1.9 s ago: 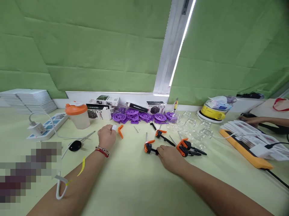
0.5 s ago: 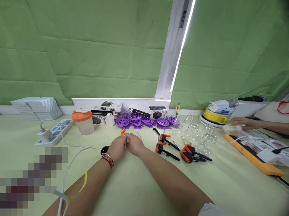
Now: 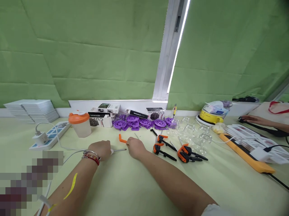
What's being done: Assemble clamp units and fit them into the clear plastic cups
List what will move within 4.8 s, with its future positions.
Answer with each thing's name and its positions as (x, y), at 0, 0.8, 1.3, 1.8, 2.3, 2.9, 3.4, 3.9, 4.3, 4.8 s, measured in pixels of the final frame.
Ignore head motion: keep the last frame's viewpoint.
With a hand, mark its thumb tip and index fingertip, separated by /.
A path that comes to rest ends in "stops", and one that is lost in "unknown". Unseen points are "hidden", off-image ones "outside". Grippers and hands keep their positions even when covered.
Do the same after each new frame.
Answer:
black clamp body with metal rod: (110, 151) (128, 150) (129, 153) (130, 151) (134, 152) (132, 153) (119, 143) (120, 142) (132, 150) (137, 154)
orange clamp lever: (122, 140) (151, 138) (152, 139) (147, 144) (142, 147) (139, 148) (124, 137) (125, 136) (138, 144) (141, 148)
long metal pin: (136, 136) (136, 136) (136, 136) (136, 136) (136, 136) (136, 136) (136, 133) (136, 135) (137, 138) (135, 145)
left hand: (110, 151)/(109, 149) (134, 154)/(129, 151) (135, 155)/(130, 154) (135, 154)/(131, 150) (142, 156)/(138, 146) (131, 145)/(136, 146) (117, 138)/(121, 139) (118, 137)/(122, 138) (129, 143)/(137, 142) (134, 146)/(140, 146)
right hand: (130, 148)/(128, 149) (151, 147)/(150, 148) (152, 148)/(151, 149) (149, 152)/(148, 153) (146, 156)/(145, 158) (146, 157)/(141, 154) (140, 140)/(138, 139) (148, 131)/(147, 132) (141, 133)/(138, 133) (136, 140)/(136, 140)

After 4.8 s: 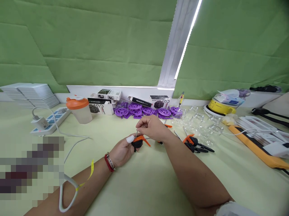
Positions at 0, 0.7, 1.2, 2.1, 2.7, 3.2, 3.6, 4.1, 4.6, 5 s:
black clamp body with metal rod: (138, 143) (135, 141) (135, 141) (134, 141) (132, 135) stops
orange clamp lever: (142, 139) (134, 137) (138, 135) (137, 134) (134, 127) (137, 127) (137, 128) stops
black clamp handle: (158, 121) (158, 121) (158, 121) (156, 119) (148, 135) (149, 143) stops
left hand: (135, 135)/(142, 135) (133, 132)/(138, 135) (134, 133)/(139, 138) (135, 139)/(138, 137) (132, 135)/(135, 131) (132, 136)/(137, 132) (131, 136)/(138, 133) (133, 136)/(138, 132) (136, 138)/(138, 135) (138, 139)/(139, 136)
right hand: (138, 129)/(137, 129) (134, 135)/(131, 137) (138, 145)/(133, 140) (158, 122)/(157, 120) (149, 137)/(148, 136) (152, 145)/(149, 146) (153, 145)/(149, 145) (153, 145)/(149, 145) (151, 146)/(148, 146) (151, 146)/(148, 148)

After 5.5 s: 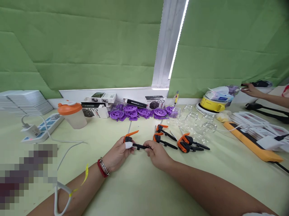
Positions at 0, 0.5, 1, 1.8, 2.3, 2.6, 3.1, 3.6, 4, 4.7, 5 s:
black clamp body with metal rod: (129, 140) (128, 140) (128, 135) (131, 140) (133, 145) (130, 143) (125, 143) (127, 148) (128, 149) (129, 151) (129, 152)
black clamp handle: (143, 147) (140, 149) (134, 147) (137, 155) (136, 159) (133, 155) (127, 147) (129, 152) (130, 155) (131, 158) (131, 159)
short metal pin: hidden hidden hidden hidden hidden hidden hidden (136, 124) (135, 142) hidden hidden
left hand: (133, 144)/(134, 141) (130, 141)/(130, 136) (137, 150)/(129, 127) (141, 161)/(134, 130) (140, 163)/(136, 132) (138, 158)/(133, 131) (134, 152)/(130, 133) (135, 160)/(134, 138) (137, 164)/(135, 139) (137, 169)/(138, 142) (137, 169)/(138, 144)
right hand: (147, 149)/(144, 150) (144, 153)/(140, 153) (135, 155)/(134, 156) (135, 152)/(134, 156) (133, 154)/(134, 159) (132, 149)/(131, 155) (141, 127)/(138, 126) (139, 130)/(137, 130) (136, 143)/(134, 142) (133, 156)/(133, 160) (133, 156)/(133, 159)

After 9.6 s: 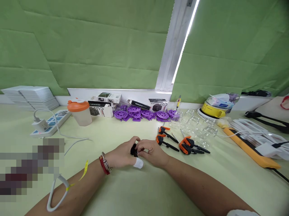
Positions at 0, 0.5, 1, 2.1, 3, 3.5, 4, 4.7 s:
black clamp body with metal rod: (134, 150) (134, 150) (135, 150) (134, 150) (134, 150) (134, 150) (135, 150) (126, 136)
black clamp handle: (135, 154) (136, 155) (136, 155) (136, 155) (136, 155) (136, 155) (136, 155) (137, 141)
left hand: (143, 164)/(142, 145) (143, 166)/(142, 146) (143, 165)/(142, 145) (143, 165)/(142, 146) (143, 165)/(142, 145) (143, 164)/(142, 145) (143, 165)/(143, 144) (132, 137)/(126, 125)
right hand: (139, 154)/(139, 155) (138, 154)/(140, 156) (138, 154)/(137, 153) (138, 153)/(137, 155) (138, 153)/(136, 155) (138, 153)/(136, 154) (138, 153)/(137, 150) (139, 142)/(139, 142)

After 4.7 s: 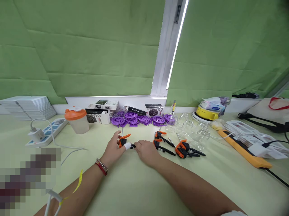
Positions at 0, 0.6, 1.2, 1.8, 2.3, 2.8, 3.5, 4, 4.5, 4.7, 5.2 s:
black clamp body with metal rod: (123, 142) (115, 140) (115, 141) (118, 142) (118, 152) (117, 153) hidden hidden hidden hidden hidden
orange clamp lever: (125, 137) (117, 134) (118, 136) hidden hidden hidden hidden hidden hidden hidden hidden
black clamp handle: (134, 146) (127, 142) (123, 144) (128, 145) (121, 156) (121, 155) hidden hidden hidden hidden hidden
black and orange clamp unit: (157, 145) (156, 143) (126, 141) (125, 145) stops
black and orange clamp unit: (158, 135) (158, 135) (158, 135) (152, 137) (125, 144) (122, 148) (122, 148) (118, 147) (115, 145) stops
bunch of black and orange clamps: (183, 149) (183, 149) (183, 149) (183, 149) (183, 149) (183, 150) (154, 145) (134, 143) (141, 141) (138, 142) (139, 143)
left hand: (129, 143)/(123, 131) (119, 141)/(118, 136) (115, 141)/(118, 136) (126, 143)/(128, 134) (118, 145)/(122, 138) (120, 145)/(122, 135) (126, 149)/(131, 137) (121, 147)/(123, 135) (117, 146)/(121, 136) (119, 145)/(121, 135) (119, 144)/(119, 132)
right hand: (136, 148)/(136, 148) (151, 143)/(155, 141) (125, 138)/(127, 138) (148, 138)/(146, 132) (123, 146)/(122, 137) (177, 153)/(176, 142) (145, 148)/(148, 141) (126, 147)/(128, 140) (132, 145)/(136, 139) (130, 146)/(133, 139) (133, 143)/(134, 135)

